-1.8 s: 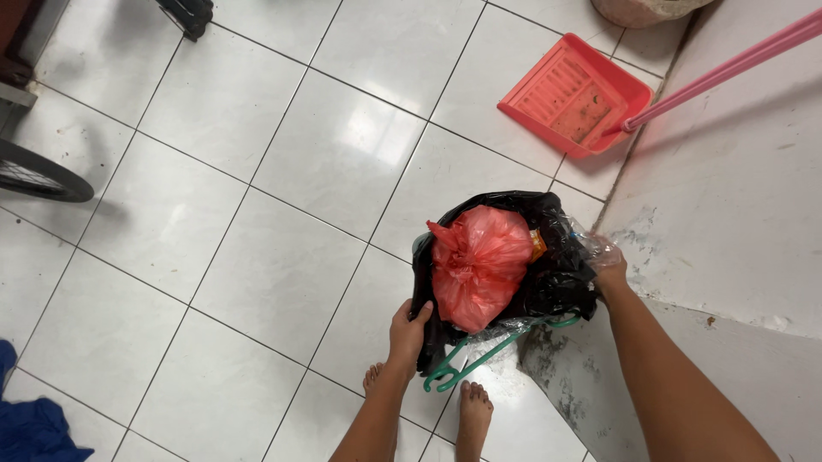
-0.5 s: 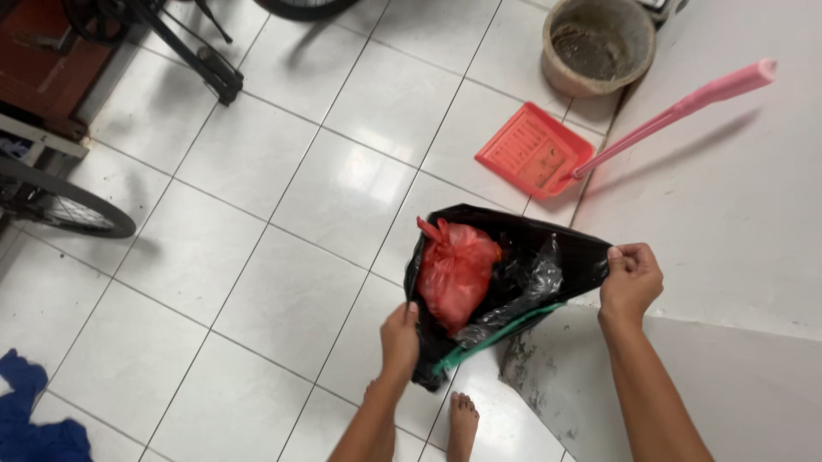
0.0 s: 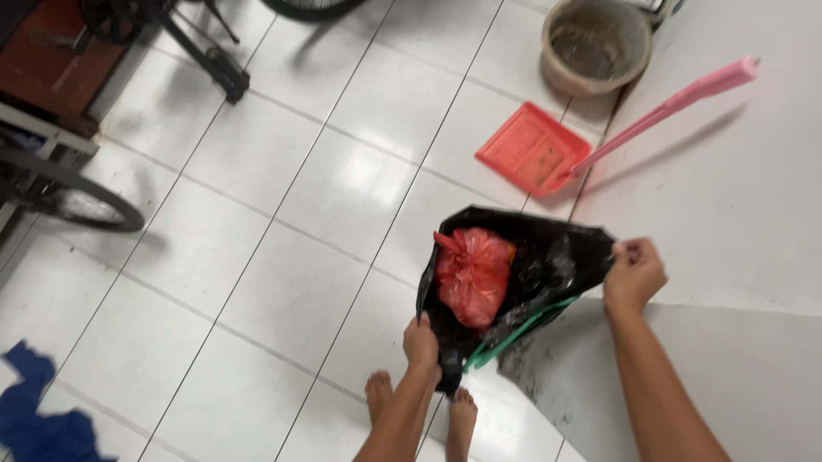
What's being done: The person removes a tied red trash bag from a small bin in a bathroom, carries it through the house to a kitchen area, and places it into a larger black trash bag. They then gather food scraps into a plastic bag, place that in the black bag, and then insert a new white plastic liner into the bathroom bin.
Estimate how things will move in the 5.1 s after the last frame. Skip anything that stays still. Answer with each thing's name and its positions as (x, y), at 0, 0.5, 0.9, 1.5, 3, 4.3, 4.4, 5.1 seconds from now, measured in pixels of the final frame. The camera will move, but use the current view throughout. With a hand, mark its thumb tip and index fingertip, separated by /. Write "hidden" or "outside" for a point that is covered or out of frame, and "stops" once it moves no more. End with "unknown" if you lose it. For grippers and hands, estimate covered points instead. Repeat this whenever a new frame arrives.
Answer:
black trash bag: (511, 282) (506, 282) (501, 282) (491, 294) hidden hidden hidden hidden
left hand: (421, 316)/(432, 319) (442, 312)/(451, 305) (430, 314)/(437, 307) (257, 249)/(286, 248) outside outside outside outside
right hand: (618, 244)/(621, 251) (452, 359)/(462, 309) (512, 297)/(518, 288) (339, 240)/(338, 222) outside outside outside outside

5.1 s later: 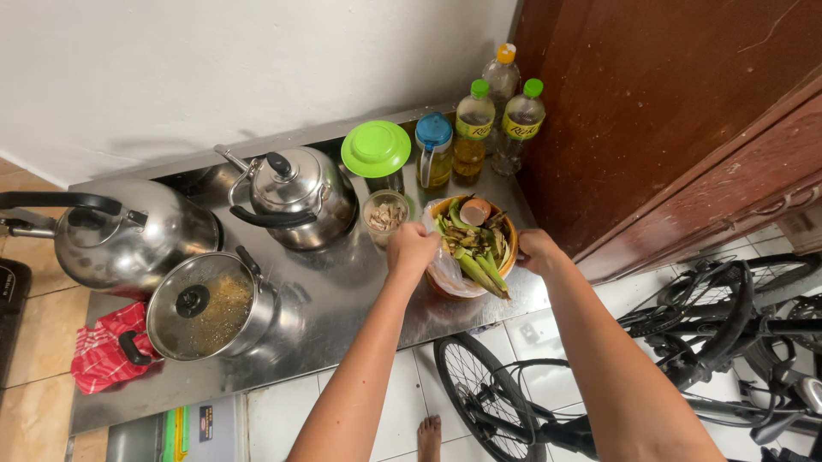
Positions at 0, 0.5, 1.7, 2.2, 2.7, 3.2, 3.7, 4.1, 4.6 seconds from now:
clear plastic bag of food scraps: (470, 246) (473, 243) (498, 212) (462, 220) (472, 207) (581, 166) outside hidden hidden
left hand: (438, 234)/(424, 240) (449, 209)/(442, 214) (459, 162)/(454, 174) (440, 216)/(404, 185) (479, 279)/(419, 210) (480, 287)/(429, 202) outside unknown
right hand: (513, 234)/(507, 235) (535, 193)/(524, 195) (574, 134)/(573, 138) (484, 197)/(475, 193) (480, 149)/(473, 158) outside unknown

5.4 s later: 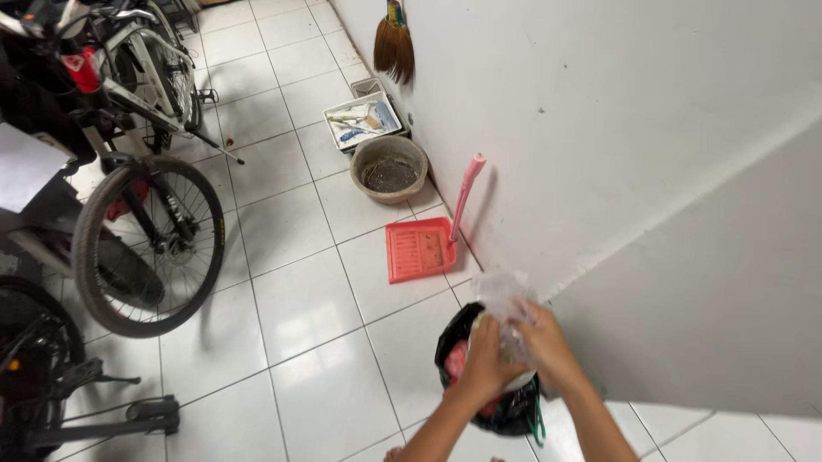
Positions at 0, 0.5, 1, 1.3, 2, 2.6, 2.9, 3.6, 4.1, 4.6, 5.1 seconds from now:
clear plastic bag of food scraps: (507, 327) (507, 342) (501, 343) (504, 348) (496, 342) (502, 345) (499, 341) (494, 338) (491, 330) stops
left hand: (528, 365)/(504, 318) (478, 332)/(483, 328) (494, 348)/(488, 338) (506, 348)/(504, 335) (488, 324)/(486, 320) (502, 334)/(492, 317) (498, 337)/(493, 322) (502, 343)/(493, 340) (494, 343)/(489, 329) (484, 353)/(476, 349) (460, 361)/(459, 358)
right hand: (511, 320)/(507, 303) (530, 345)/(533, 339) (518, 308)/(521, 301) (517, 290)/(521, 298) (506, 339)/(505, 329) (508, 326)/(508, 322) (508, 331)/(510, 327) (516, 350)/(508, 354) (508, 341)/(496, 338) (520, 347)/(516, 335) (540, 349)/(534, 352)

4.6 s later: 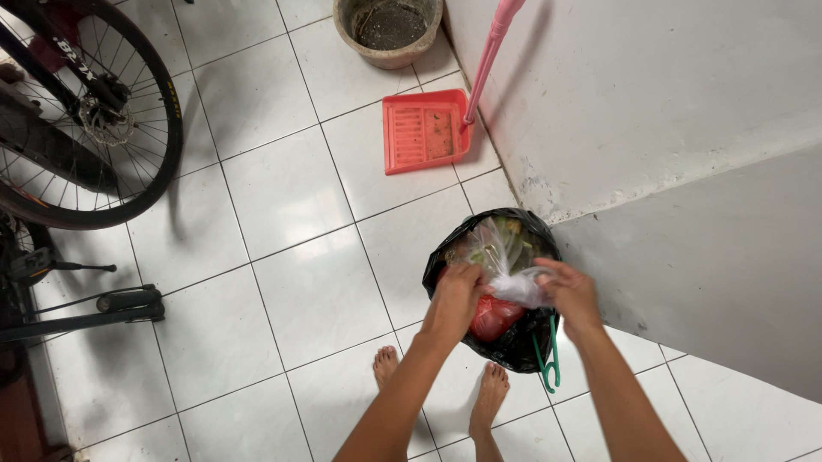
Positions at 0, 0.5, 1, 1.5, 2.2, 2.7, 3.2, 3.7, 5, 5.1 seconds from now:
clear plastic bag of food scraps: (498, 261) (501, 256) (503, 249) (497, 253) (524, 265) (520, 267) (527, 270) (518, 268) (509, 267) (511, 267)
left hand: (493, 290)/(482, 285) (459, 293)/(458, 289) (495, 260)/(486, 244) (504, 273)/(503, 280) (504, 270)/(511, 279) (488, 261)/(485, 290) (512, 263)/(519, 248) (517, 267)/(514, 253) (476, 285)/(468, 293) (473, 288)/(461, 296)
right hand: (540, 278)/(537, 261) (567, 283)/(558, 284) (554, 255)/(539, 258) (518, 271)/(525, 262) (499, 297)/(505, 273) (518, 286)/(508, 271) (551, 282)/(564, 259) (521, 261)/(518, 258) (526, 293)/(513, 252) (510, 312)/(486, 260)

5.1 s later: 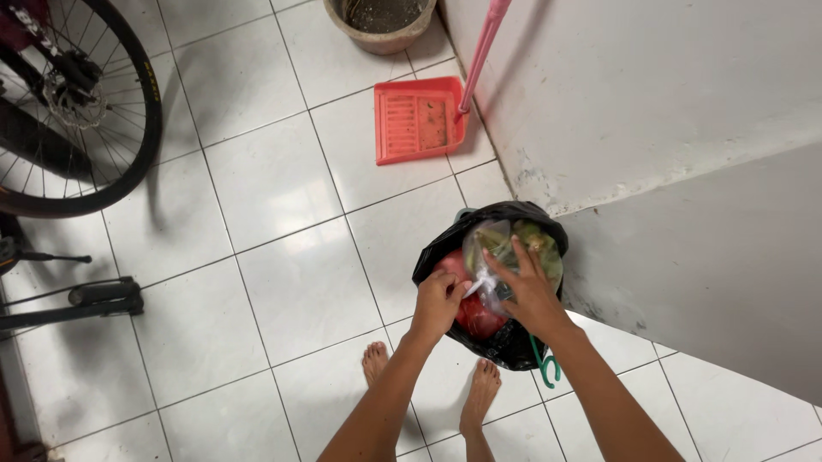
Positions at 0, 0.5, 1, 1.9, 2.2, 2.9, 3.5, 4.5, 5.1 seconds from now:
left hand: (469, 283)/(456, 290) (431, 274)/(434, 266) (360, 284)/(356, 261) outside outside outside outside unknown
right hand: (507, 307)/(483, 253) (522, 304)/(481, 268) (417, 295)/(398, 265) unknown

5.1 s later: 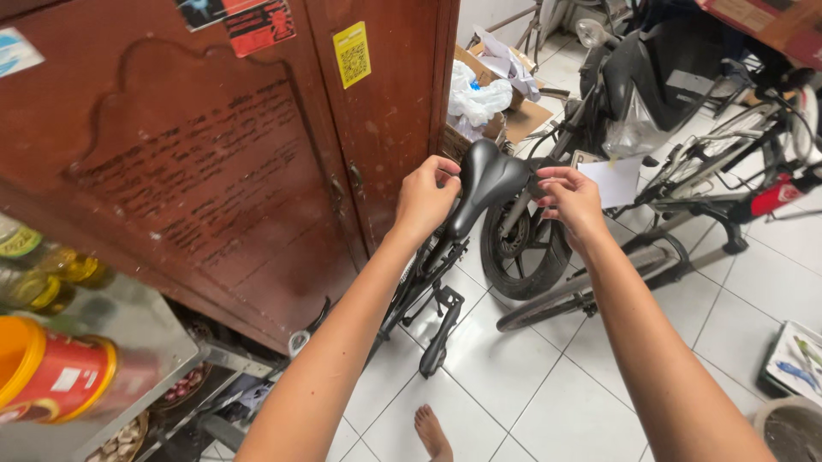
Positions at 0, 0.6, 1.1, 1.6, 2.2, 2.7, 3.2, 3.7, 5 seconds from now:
translucent plastic bag: (465, 127) (465, 127) (465, 155) (467, 133) (481, 114) (496, 135) (500, 146) (496, 144) (494, 134)
white plastic bag with blue print: (475, 98) (475, 98) (475, 98) (475, 98) (475, 98) (465, 106) (471, 148) (471, 136) (471, 136)
translucent plastic bag: hidden hidden hidden hidden hidden (458, 79) (458, 79) (460, 83) (493, 39)
left hand: (457, 181)/(455, 171) (443, 135)/(441, 131) (475, 140)/(470, 140) (469, 142)/(453, 129) (448, 96)/(449, 103) (471, 131)/(479, 122) (459, 144)/(460, 147) (458, 133)/(446, 128) (467, 107)/(465, 98)
right hand: (546, 185)/(541, 174) (527, 129)/(521, 118) (478, 171)/(467, 160) (472, 126)/(466, 123) (494, 104)/(491, 102) (504, 136)/(493, 110) (495, 141)/(469, 129) (489, 139)/(480, 134) (506, 118)/(505, 113)

